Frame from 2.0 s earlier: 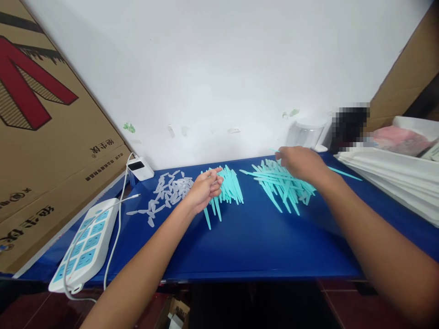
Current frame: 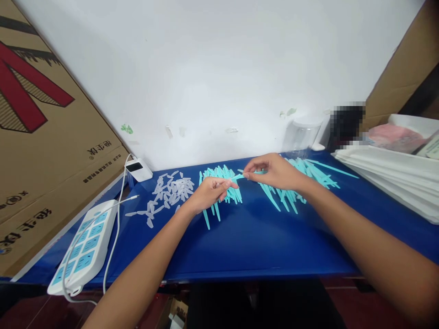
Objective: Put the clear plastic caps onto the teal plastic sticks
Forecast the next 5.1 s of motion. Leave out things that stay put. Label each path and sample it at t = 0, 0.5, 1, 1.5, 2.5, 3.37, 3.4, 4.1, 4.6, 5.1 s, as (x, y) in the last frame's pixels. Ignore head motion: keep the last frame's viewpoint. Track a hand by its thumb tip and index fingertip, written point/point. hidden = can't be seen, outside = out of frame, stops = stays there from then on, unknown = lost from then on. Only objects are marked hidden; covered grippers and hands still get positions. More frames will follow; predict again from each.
left hand: (232, 180)/(238, 189) (234, 183)/(237, 195) (231, 177)/(231, 187) (203, 166)/(205, 162) (213, 166)/(213, 170) (213, 166)/(211, 166) (213, 166)/(211, 165) (219, 171)/(216, 169) (215, 172)/(217, 168) (213, 173)/(211, 163)
right hand: (247, 176)/(245, 178) (244, 179)/(243, 182) (243, 179)/(243, 182) (255, 168)/(259, 172) (243, 176)/(247, 180) (241, 169)/(243, 173) (241, 169)/(243, 173) (241, 168)/(247, 175) (243, 164)/(247, 171) (239, 169)/(244, 176)

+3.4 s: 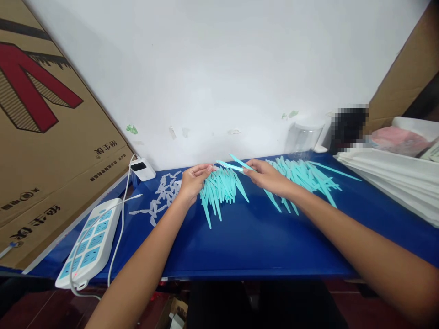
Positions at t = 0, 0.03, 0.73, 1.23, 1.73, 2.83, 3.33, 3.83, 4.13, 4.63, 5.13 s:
few teal plastic sticks: (237, 166) (237, 166) (236, 168) (239, 167) (238, 171) (239, 171) (240, 170) (237, 177) (236, 175) (235, 175) (270, 178)
left hand: (215, 167)/(214, 166) (215, 167)/(213, 166) (221, 171)/(218, 170) (217, 172)/(219, 169) (215, 174)/(213, 163) (219, 173)/(216, 171) (218, 172)/(216, 170) (223, 177)/(219, 176) (221, 173)/(220, 173) (224, 170)/(224, 173) (256, 168)/(251, 175)
right hand: (243, 170)/(245, 174) (243, 170)/(244, 174) (243, 169)/(249, 176) (244, 165)/(248, 172) (241, 170)/(246, 177) (246, 169)/(247, 176) (247, 168)/(248, 175) (243, 174)/(245, 181) (242, 172)/(246, 179) (238, 174)/(248, 183) (286, 130)/(279, 139)

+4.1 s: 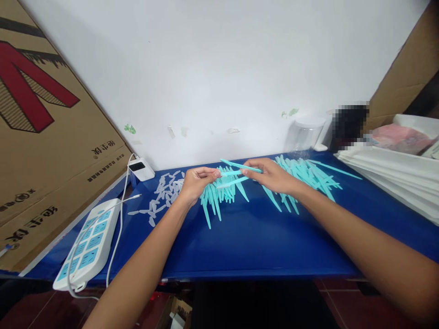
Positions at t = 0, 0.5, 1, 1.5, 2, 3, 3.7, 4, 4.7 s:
few teal plastic sticks: (235, 174) (234, 173) (269, 176) hidden hidden hidden hidden hidden hidden
left hand: (220, 171)/(218, 172) (222, 168)/(222, 172) (255, 166)/(250, 173) (257, 165)/(250, 164) (253, 181)/(245, 181) (263, 179)/(261, 181) (259, 174)/(254, 175) (264, 177)/(256, 180) (274, 185)/(262, 186)
right hand: (241, 170)/(245, 178) (237, 172)/(247, 182) (285, 128)/(278, 136) (274, 148)/(273, 153) (266, 171)/(273, 173) (290, 178)/(300, 191) (298, 215)/(308, 226) (314, 209)/(323, 220) (303, 194)/(314, 201)

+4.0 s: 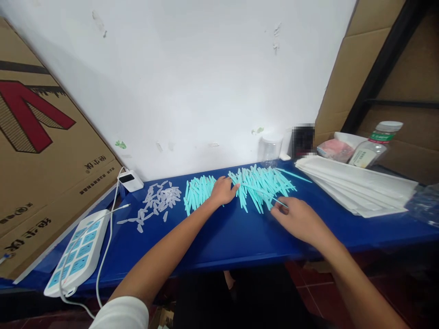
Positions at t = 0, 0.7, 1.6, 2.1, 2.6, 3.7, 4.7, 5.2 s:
left hand: (240, 185)/(235, 187) (246, 192)/(239, 192) (256, 189)/(239, 178) (257, 182)/(241, 174) (264, 187)/(246, 175) (261, 183)/(244, 174) stops
right hand: (272, 209)/(278, 217) (267, 197)/(275, 203) (282, 180)/(281, 185) (293, 168)/(288, 173) (284, 188)/(290, 190) (298, 169)/(308, 176) (286, 194)/(302, 201) (302, 182)/(309, 190)

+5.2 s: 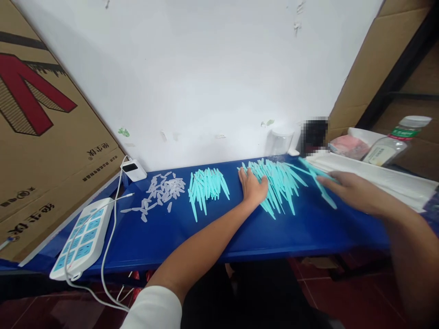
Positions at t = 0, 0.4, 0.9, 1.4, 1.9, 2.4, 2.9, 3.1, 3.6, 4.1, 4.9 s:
teal plastic stick: hidden hidden hidden hidden hidden hidden hidden (293, 158) (244, 154) (241, 163) (219, 180)
left hand: (265, 176)/(250, 168) (262, 174)/(251, 168) (258, 178)/(259, 169) (249, 177)/(252, 166) (259, 170)/(249, 165) (267, 175)/(256, 166) (270, 174)/(260, 165) (256, 174)/(252, 166) (173, 197)/(170, 192) (177, 209)/(169, 209) (205, 177)/(207, 179)
right hand: (313, 177)/(319, 186) (274, 164)/(272, 163) (276, 178)/(276, 170) (271, 174)/(268, 175) (294, 160)/(291, 165) (286, 177)/(286, 180) unknown

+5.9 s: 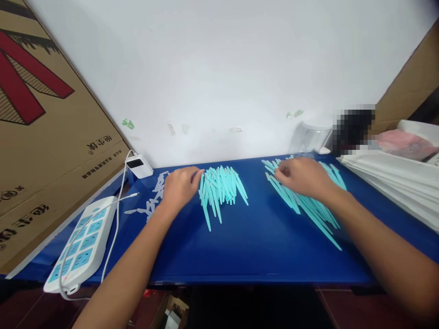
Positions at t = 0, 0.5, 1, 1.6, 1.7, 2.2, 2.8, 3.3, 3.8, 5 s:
bunch of teal plastic sticks: hidden hidden hidden (243, 176) (245, 170) (259, 163) (257, 164) (256, 165) (257, 164) (254, 167)
handful of clear plastic caps: hidden hidden hidden hidden hidden hidden hidden (185, 180) (171, 174) (198, 177)
left hand: (202, 173)/(200, 175) (198, 184)/(186, 193) (188, 173)/(180, 183) (184, 172)/(179, 178) (184, 172)/(179, 178) (185, 185)/(180, 184) (193, 179)/(186, 178) (193, 177)/(188, 186) (173, 159)/(175, 170) (209, 172)/(214, 172)
right hand: (276, 174)/(281, 181) (238, 174)/(254, 185) (225, 189)/(234, 194) (243, 183)/(246, 189) (247, 178)/(252, 184) (259, 171)/(268, 178) (257, 171)/(266, 179) (256, 173)/(264, 179) (257, 170)/(266, 178) (253, 174)/(267, 182)

